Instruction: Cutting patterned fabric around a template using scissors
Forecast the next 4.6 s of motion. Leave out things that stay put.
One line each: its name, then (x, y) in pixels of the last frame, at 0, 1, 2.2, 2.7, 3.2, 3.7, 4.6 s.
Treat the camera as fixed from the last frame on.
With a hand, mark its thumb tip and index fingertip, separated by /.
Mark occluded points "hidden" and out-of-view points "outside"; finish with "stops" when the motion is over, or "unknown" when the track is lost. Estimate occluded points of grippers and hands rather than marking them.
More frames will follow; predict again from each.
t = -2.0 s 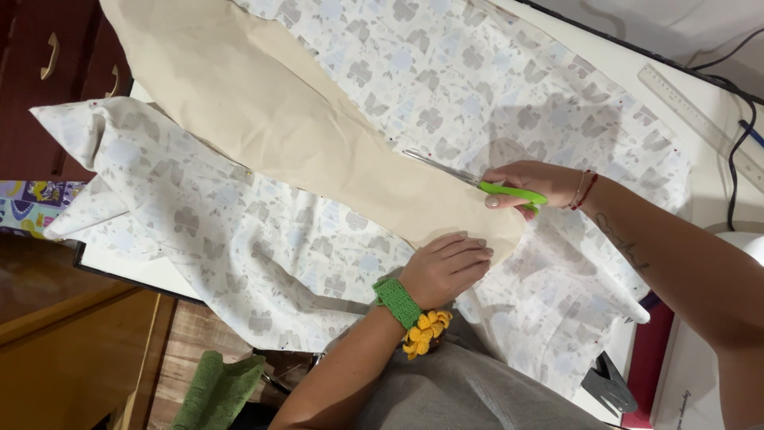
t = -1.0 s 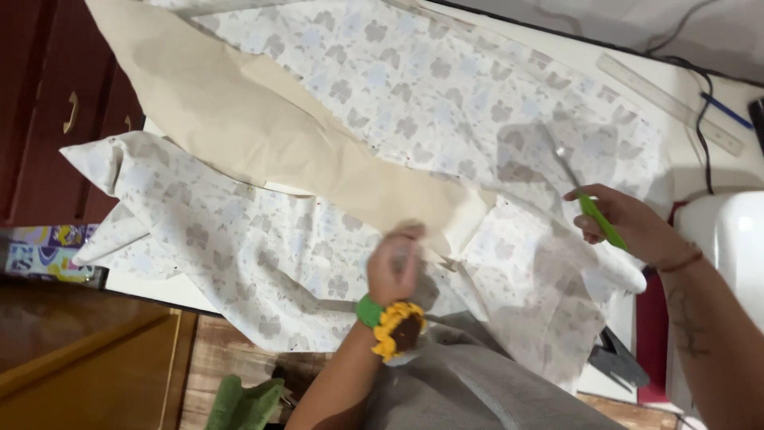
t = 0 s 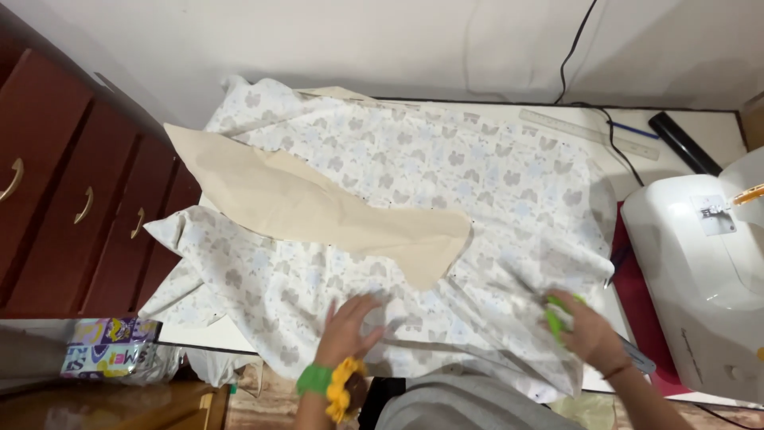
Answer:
green-handled scissors: (544, 305) (468, 248) outside (475, 166) (567, 181) (537, 120) (624, 78)
beige fabric template piece: (322, 209) (284, 217) (369, 237) (336, 225) (377, 234) (387, 220) (386, 171)
large butterfly-patterned fabric: (472, 179) (449, 202) (471, 274) (437, 254) (481, 250) (484, 236) (490, 174)
butterfly-patterned fabric offcut: (245, 275) (202, 278) (308, 202) (249, 213) (240, 240) stops
left hand: (386, 330)/(386, 301) (256, 319)/(217, 295) (309, 210)/(321, 184) (228, 240)/(210, 209) (285, 266)/(265, 250) (380, 143)/(379, 143) outside
right hand: (539, 319)/(538, 301) (469, 270)/(473, 236) outside (458, 189)/(481, 166) (549, 196)/(563, 192) (528, 137)/(543, 119) (607, 87)/(626, 71)

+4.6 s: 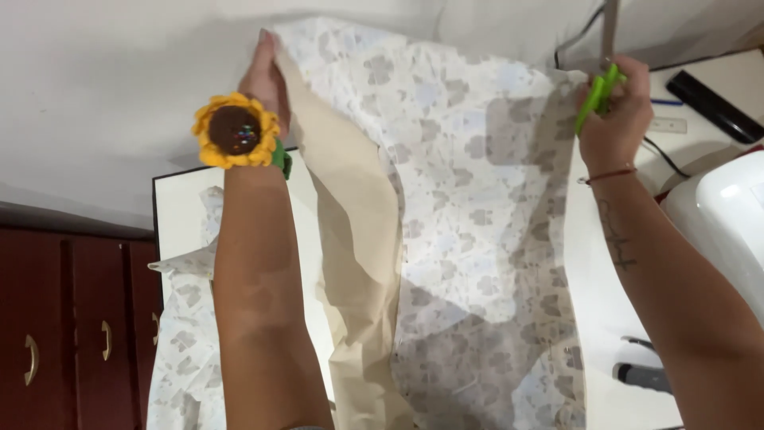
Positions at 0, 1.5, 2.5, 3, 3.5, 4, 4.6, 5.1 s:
green-handled scissors: (605, 72) (478, 345) outside outside (416, 418) (415, 419) (410, 417) (401, 405)
beige fabric template piece: (358, 245) (331, 331) (331, 324) (341, 338) (346, 356) (349, 346) stops
large butterfly-patterned fabric: (483, 221) (481, 328) stops
left hand: (267, 30)/(273, 40) outside/(310, 422) outside outside outside outside outside outside
right hand: (585, 85)/(607, 64) (483, 374)/(475, 359) outside outside outside/(409, 417) outside/(404, 424) outside/(400, 429) (391, 416)/(394, 419)

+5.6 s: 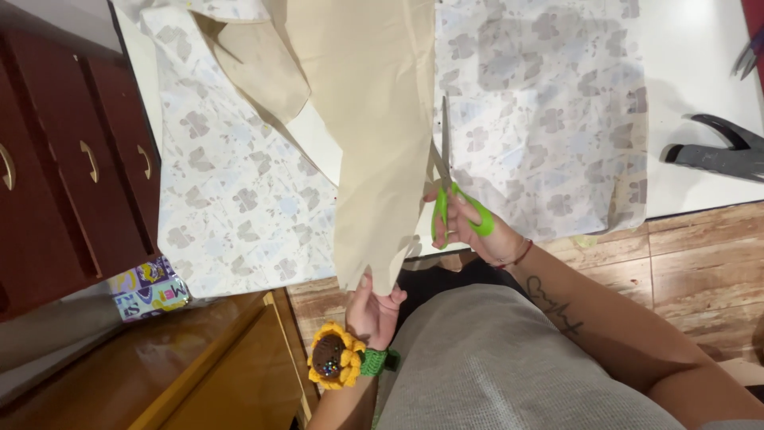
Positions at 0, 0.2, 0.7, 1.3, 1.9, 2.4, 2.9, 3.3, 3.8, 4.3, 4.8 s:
green-handled scissors: (446, 182) (437, 165) (439, 160) (435, 151) (433, 151) (436, 129) (439, 126) (438, 102) (440, 99) (441, 69) (442, 67)
left hand: (365, 271)/(385, 268) (372, 282)/(388, 260) (389, 289)/(397, 328) (387, 285)/(408, 301) (392, 285)/(406, 290) (392, 287)/(391, 263) (393, 285)/(396, 261) (394, 287)/(393, 264) (397, 289)/(390, 267) (396, 292)/(392, 279) (393, 291)/(405, 309)
right hand: (455, 191)/(429, 204) (434, 177)/(427, 193) (438, 169)/(426, 173) (429, 158)/(408, 147) (421, 159)/(404, 155) (424, 139)/(439, 168) (426, 134)/(415, 145) (426, 105)/(422, 126) (424, 106)/(434, 136) (427, 68)/(423, 82) (426, 70)/(437, 99)

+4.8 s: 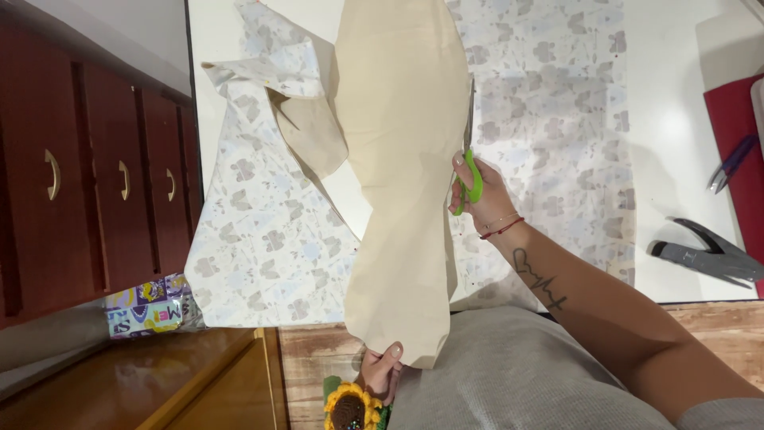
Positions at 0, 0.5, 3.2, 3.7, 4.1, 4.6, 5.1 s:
green-handled scissors: (467, 153) (471, 132) (467, 48) (467, 46) (502, 67) (556, 170) (563, 179)
beige fabric template piece: (402, 170) (403, 170) hidden hidden hidden (393, 131) (393, 131)
butterfly-patterned fabric offcut: (265, 185) (265, 185) (265, 185) (265, 185) (265, 185) (268, 154) (248, 146)
right hand: (454, 154)/(459, 177) (461, 131)/(459, 156) (460, 49)/(456, 76) (458, 60)/(460, 77) (496, 84)/(496, 89) (558, 189)/(562, 163) (562, 198)/(571, 171)

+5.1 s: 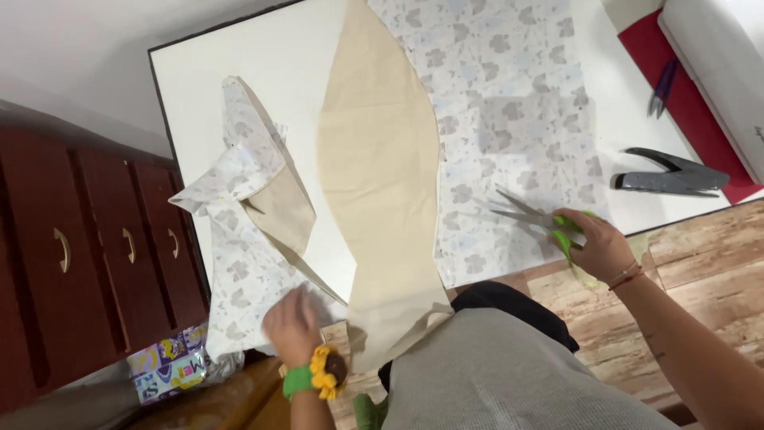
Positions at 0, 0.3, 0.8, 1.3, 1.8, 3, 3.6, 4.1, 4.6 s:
green-handled scissors: (550, 221) (658, 153) (670, 216) (639, 148) (455, 55) (445, 203) (447, 205) (434, 181) (436, 180)
beige fabric template piece: (382, 185) (383, 180) (398, 237) (393, 244) (382, 233) (383, 223) stops
black plier stapler: (671, 177) (667, 172) (673, 232) (637, 154) (452, 71) (468, 81) stops
left hand: (311, 299)/(303, 286) (394, 232)/(379, 197) (408, 294)/(397, 282) (461, 269)/(439, 221) (433, 247)/(432, 236) (432, 247)/(429, 252) stops
right hand: (552, 239)/(556, 214) (639, 186)/(667, 147) (673, 254)/(688, 209) (623, 175)/(660, 123) (453, 90)/(463, 48) (443, 213)/(440, 223) (447, 221)/(446, 228) (431, 190)/(429, 199) (435, 192)/(435, 200)

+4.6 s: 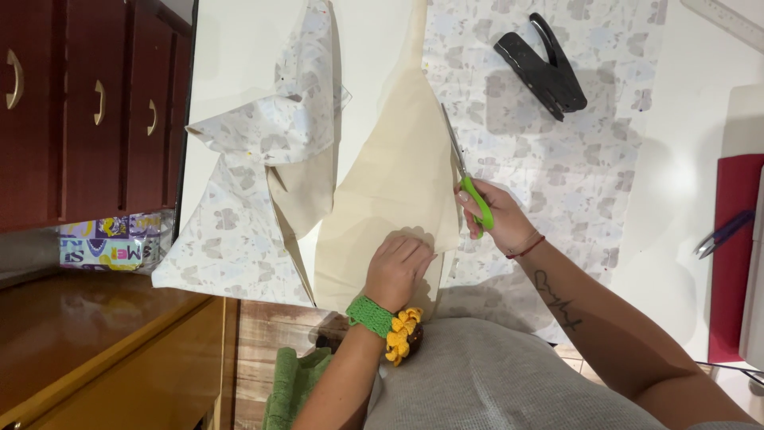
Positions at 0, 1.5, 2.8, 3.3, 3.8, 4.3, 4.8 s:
green-handled scissors: (464, 177) (452, 119) (447, 102) (527, 240) (574, 238) (531, 91) (495, 112)
beige fabric template piece: (392, 205) (392, 204) (389, 198) (395, 221) (412, 258) (423, 245) (404, 238)
black plier stapler: (544, 73) (544, 73) (544, 73) (544, 73) (544, 73) (519, 101) (478, 65)
left hand: (433, 252)/(428, 254) (430, 257)/(427, 257) (422, 257)/(417, 260) (377, 249)/(377, 214) (401, 280)/(397, 274) (410, 158)/(389, 163) (410, 153)/(402, 144)
right hand: (459, 190)/(454, 196) (447, 132)/(445, 135) (445, 116)/(439, 128) (522, 249)/(528, 222) (567, 247)/(582, 223) (523, 123)/(547, 89) (462, 133)/(486, 124)

